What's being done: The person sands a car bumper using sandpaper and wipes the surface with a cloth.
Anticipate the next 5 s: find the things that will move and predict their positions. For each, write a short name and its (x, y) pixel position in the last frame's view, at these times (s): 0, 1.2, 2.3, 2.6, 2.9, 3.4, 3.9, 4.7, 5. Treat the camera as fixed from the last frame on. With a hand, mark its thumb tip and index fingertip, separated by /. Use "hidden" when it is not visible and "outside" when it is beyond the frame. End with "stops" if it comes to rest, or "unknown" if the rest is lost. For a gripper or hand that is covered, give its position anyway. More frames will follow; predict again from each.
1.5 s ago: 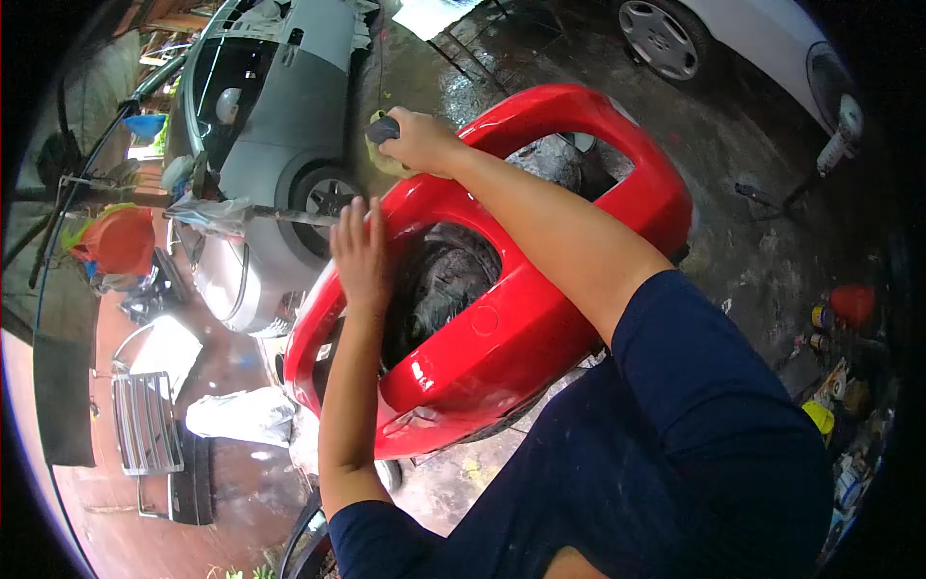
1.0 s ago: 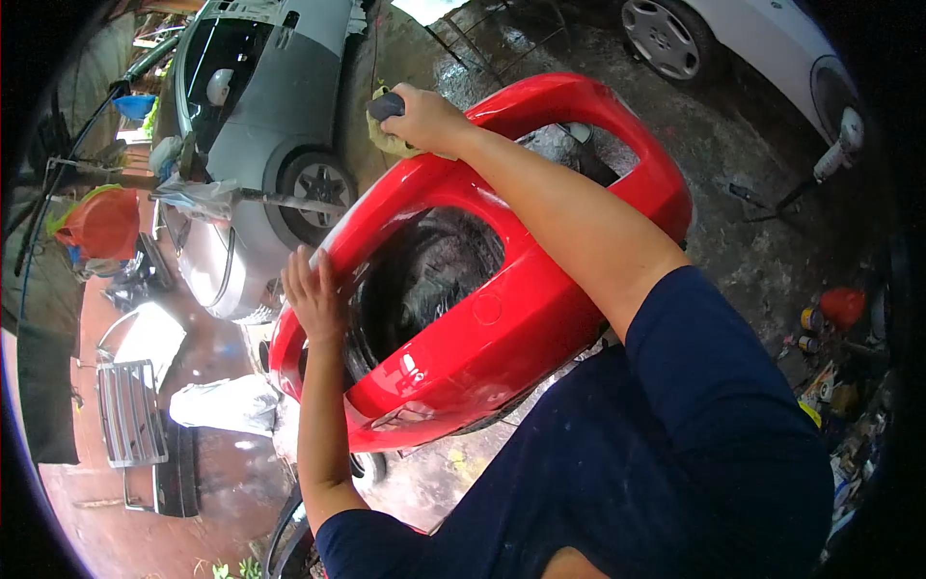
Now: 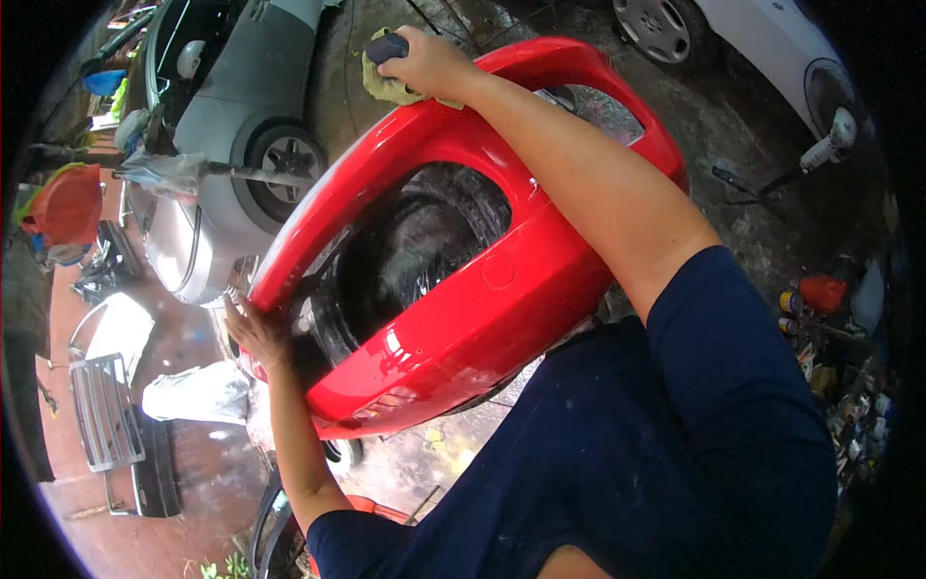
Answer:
left hand: (286, 296)/(238, 293) (258, 319)/(261, 290) (267, 334)/(282, 299) (272, 315)/(289, 283) (275, 319)/(273, 285) (274, 343)/(274, 312) (279, 326)/(269, 284) (270, 307)/(280, 282) (268, 296)/(279, 273)
right hand: (380, 70)/(394, 42) (370, 76)/(372, 60) (368, 81)/(375, 56) (370, 81)/(377, 58) (370, 81)/(376, 60) (373, 77)/(374, 63) (371, 80)/(372, 64) (377, 74)/(387, 53) (377, 75)/(387, 55)

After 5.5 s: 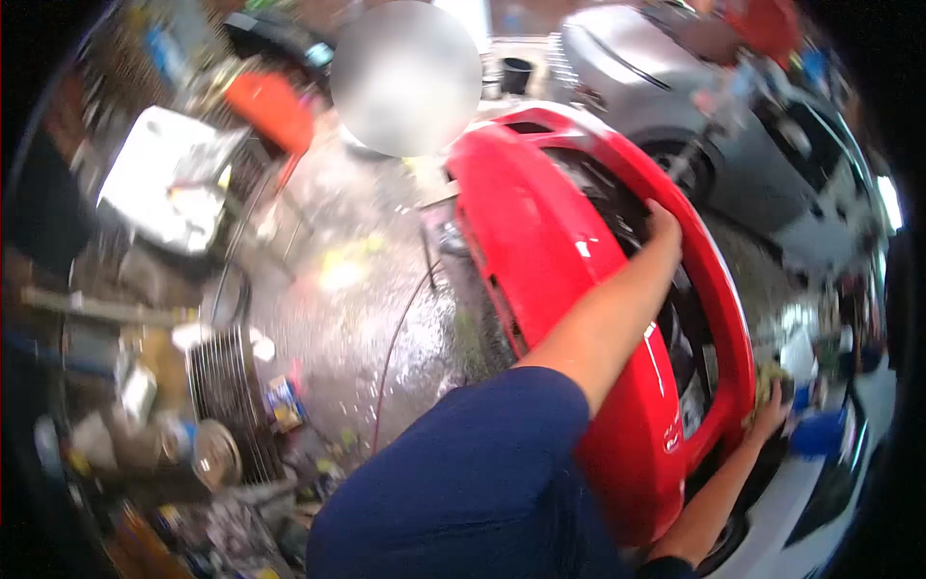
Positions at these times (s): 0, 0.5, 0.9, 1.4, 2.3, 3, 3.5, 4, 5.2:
dark gray sandpaper: (784, 389) (784, 387) (788, 389) (785, 394) (791, 407) (494, 223) (641, 281) (660, 228) (632, 190)
yellow-green cloth: (765, 382) (767, 380) (768, 383) (767, 385) (771, 398) (443, 201) (588, 105) (689, 180) (600, 119)
left hand: (646, 196)/(664, 204) (651, 190)/(655, 203) (652, 194)/(657, 209) (651, 198)/(662, 213) (664, 390)/(676, 374) (417, 172)/(464, 183) (587, 102)/(605, 94) (695, 182)/(705, 170) (605, 117)/(613, 120)
right hand: (778, 383)/(780, 379) (779, 378)/(780, 375) (779, 377)/(785, 374) (778, 387)/(783, 383) (786, 399)/(787, 394) (475, 216)/(501, 208) (664, 288)/(660, 291) (667, 232)/(674, 236) (639, 171)/(640, 186)

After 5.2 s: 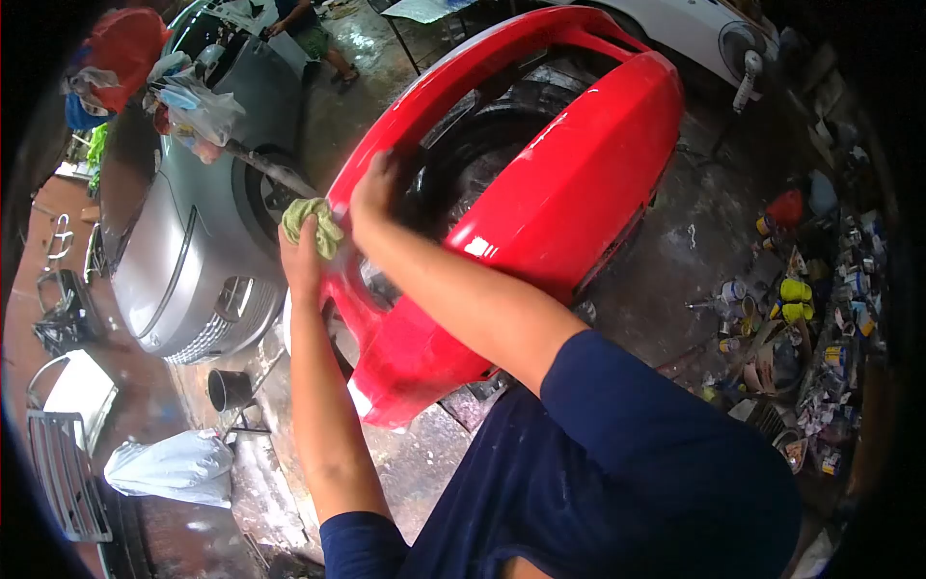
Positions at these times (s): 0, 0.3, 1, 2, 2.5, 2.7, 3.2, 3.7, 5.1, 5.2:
dark gray sandpaper: (405, 162) (362, 217) (401, 162) (403, 167) (403, 170) (360, 216) (391, 186) (395, 192) (442, 241) (518, 153)
yellow-green cloth: (313, 226) (310, 227) (313, 227) (310, 228) (313, 225) (310, 230) (312, 236) (423, 271) (570, 91) (568, 94)
left hand: (311, 216)/(306, 209) (311, 218)/(305, 208) (311, 218)/(305, 209) (310, 219)/(305, 211) (312, 219)/(306, 210) (311, 224)/(304, 216) (311, 231)/(297, 221) (387, 223)/(404, 204) (456, 231)/(443, 249) (533, 149)/(513, 180)
right hand: (384, 153)/(389, 157) (343, 201)/(339, 217) (369, 158)/(396, 161) (348, 189)/(357, 201) (377, 150)/(386, 165) (342, 203)/(368, 205) (409, 179)/(397, 169) (401, 178)/(408, 167) (564, 89)/(558, 55) (562, 94)/(557, 56)

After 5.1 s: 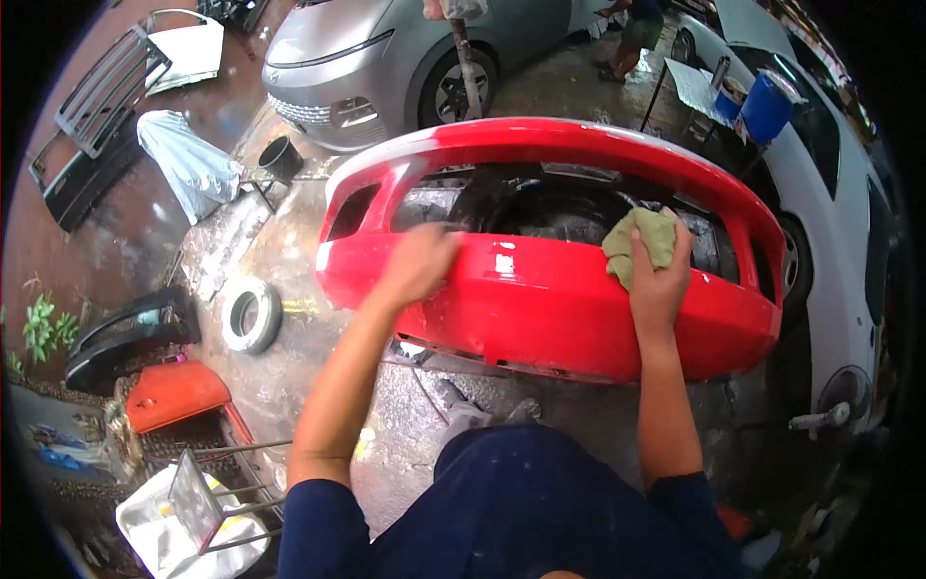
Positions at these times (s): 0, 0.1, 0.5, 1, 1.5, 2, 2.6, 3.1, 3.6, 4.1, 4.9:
dark gray sandpaper: (449, 230) (552, 238) (461, 226) (569, 235) (581, 236) (501, 229) (494, 235) (448, 250) (393, 264) (365, 280) (346, 292)
left hand: (458, 234)/(449, 236) (560, 246)/(532, 249) (480, 229)/(451, 242) (574, 242)/(554, 232) (583, 241)/(564, 238) (517, 241)/(496, 242) (504, 238)/(495, 227) (460, 258)/(462, 232) (399, 269)/(394, 236) (378, 283)/(368, 250) (348, 286)/(331, 276)

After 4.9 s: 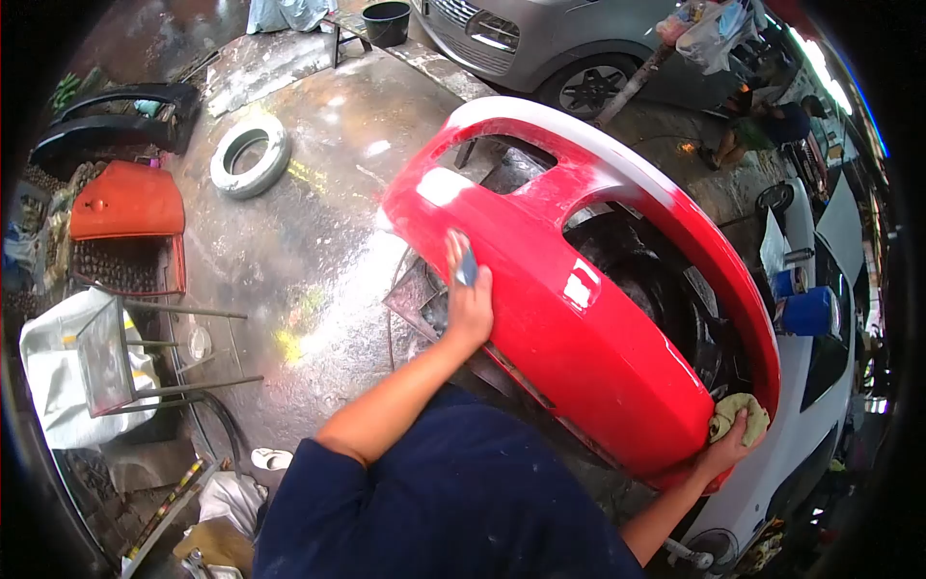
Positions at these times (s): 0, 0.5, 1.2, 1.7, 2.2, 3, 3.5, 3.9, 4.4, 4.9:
dark gray sandpaper: (467, 266) (423, 213) (480, 306) (490, 305) (616, 392) (562, 348) (511, 351) (515, 351) (486, 322) (535, 368)
yellow-green cloth: (738, 418) (739, 419) (738, 418) (698, 386) (598, 340) (723, 383) stops
left hand: (477, 262)/(455, 231) (434, 212)/(420, 199) (498, 310)/(471, 278) (511, 312)/(474, 277) (618, 411)/(608, 370) (585, 341)/(549, 307) (537, 355)/(504, 330) (535, 350)/(498, 326) (497, 317)/(470, 300) (555, 372)/(517, 347)
right hand: (746, 412)/(759, 409) (746, 412)/(760, 410) (747, 411)/(760, 409) (676, 394)/(694, 379) (589, 331)/(604, 331) (723, 381)/(730, 376) stops

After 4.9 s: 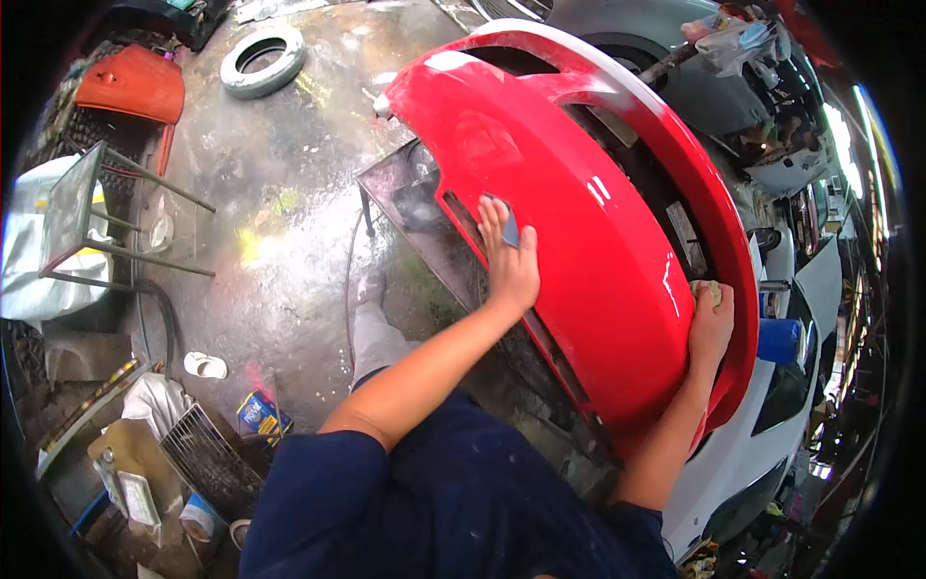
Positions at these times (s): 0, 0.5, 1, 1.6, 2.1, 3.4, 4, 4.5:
dark gray sandpaper: (506, 224) (415, 135) (398, 111) (412, 130) (414, 135) (457, 118) (441, 65) (426, 57)
left hand: (529, 229)/(491, 201) (423, 125)/(443, 131) (409, 103)/(420, 111) (423, 125)/(424, 129) (428, 129)/(432, 133) (475, 118)/(464, 83) (451, 70)/(444, 55) (440, 59)/(435, 50)

